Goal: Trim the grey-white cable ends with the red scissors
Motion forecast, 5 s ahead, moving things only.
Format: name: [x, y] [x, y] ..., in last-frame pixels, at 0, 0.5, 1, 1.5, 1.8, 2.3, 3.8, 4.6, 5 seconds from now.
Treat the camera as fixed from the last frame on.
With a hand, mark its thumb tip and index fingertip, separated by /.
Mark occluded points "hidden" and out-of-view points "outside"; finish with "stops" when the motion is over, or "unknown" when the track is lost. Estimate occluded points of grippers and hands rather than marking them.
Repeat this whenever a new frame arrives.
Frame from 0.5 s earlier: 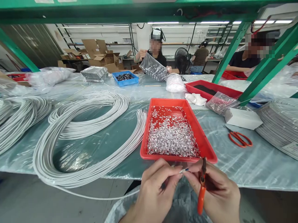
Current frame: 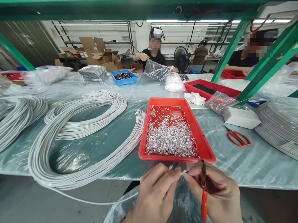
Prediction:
red-handled scissors: [204, 189] [207, 183] [204, 185] [206, 186] [206, 182] [192, 188] [204, 187] [195, 172] [200, 179]
grey-white cable: [182, 173] [180, 170] [183, 174] [184, 176] [182, 174] [177, 171] [179, 171] [174, 166] [177, 167]
left hand: [173, 177]/[182, 174] [179, 175]/[181, 178] [180, 176]/[180, 182] [182, 178]/[181, 184] [183, 178]/[183, 180] [179, 174]/[176, 178] [170, 175]/[180, 172] [176, 169]/[174, 175] [174, 171]/[177, 173]
right hand: [184, 176]/[192, 184] [188, 173]/[189, 170] [182, 177]/[183, 180] [185, 178]/[195, 191] [189, 173]/[190, 169] [199, 215]/[190, 173] [183, 174]/[187, 178] [179, 176]/[180, 167] [179, 172]/[185, 179]

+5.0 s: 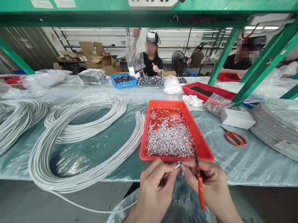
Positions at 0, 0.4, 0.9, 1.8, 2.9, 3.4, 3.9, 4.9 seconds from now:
red-handled scissors: [199, 177] [196, 172] [192, 185] [192, 186] [180, 182] [185, 178] [193, 177] [188, 192]
grey-white cable: [177, 167] [178, 166] [174, 167] [177, 170] [163, 169] [166, 169] [174, 174] [170, 174]
left hand: [175, 170]/[177, 172] [175, 169]/[178, 173] [176, 170]/[172, 177] [178, 174]/[175, 177] [156, 171]/[159, 177] [160, 170]/[165, 166] [177, 179]/[173, 183] [171, 178]/[168, 184]
right hand: [179, 171]/[185, 178] [187, 168]/[193, 178] [207, 213]/[190, 171] [202, 212]/[188, 173] [166, 173]/[169, 178] [162, 175]/[165, 179] [170, 183]/[174, 175] [198, 219]/[183, 184]

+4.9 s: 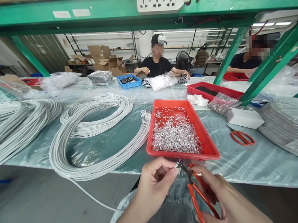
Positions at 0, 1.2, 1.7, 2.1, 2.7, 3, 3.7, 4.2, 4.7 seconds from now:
red-handled scissors: [193, 183] [193, 182] [191, 179] [214, 182] [210, 181] [210, 174] [217, 173] [220, 173] [225, 181]
grey-white cable: [176, 165] [177, 165] [177, 163] [180, 164] [183, 166] [180, 161] [187, 169] [187, 172] [189, 176]
left hand: [177, 168]/[175, 174] [179, 169]/[176, 172] [180, 165]/[175, 169] [181, 167]/[176, 171] [179, 170]/[181, 172] [178, 165]/[180, 168] [188, 168]/[187, 175] [184, 167]/[192, 178] [187, 171]/[193, 186]
right hand: [203, 207]/[188, 176] [201, 208]/[186, 174] [196, 196]/[187, 180] [191, 170]/[191, 167] [185, 166]/[189, 169] [184, 163]/[187, 165] [191, 169]/[187, 164] [191, 172]/[193, 170] [192, 175]/[198, 177]

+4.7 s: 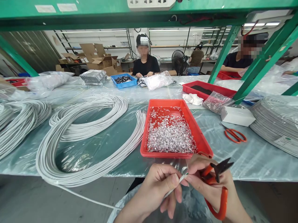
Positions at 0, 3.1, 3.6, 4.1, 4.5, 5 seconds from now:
red-handled scissors: [216, 183] hidden hidden [211, 171] [212, 175] [221, 159]
grey-white cable: hidden [114, 132] [192, 137] [194, 152] [192, 157] [182, 155]
left hand: [179, 174]/[186, 188] [108, 139]/[111, 142] [193, 142]/[197, 144] [196, 157]/[195, 158] [188, 159]/[193, 161] [180, 156]/[188, 161]

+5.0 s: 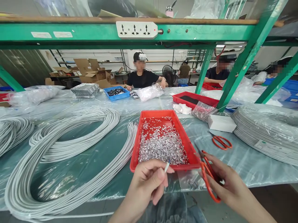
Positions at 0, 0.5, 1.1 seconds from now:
red-handled scissors: [206, 168] [205, 187] [198, 189]
grey-white cable: [166, 168] [181, 175] [180, 174]
left hand: [164, 170]/[172, 174] [180, 180]/[185, 180] [173, 178]/[180, 177]
right hand: [199, 177]/[195, 163] [183, 174]/[188, 174] [181, 178]/[186, 183]

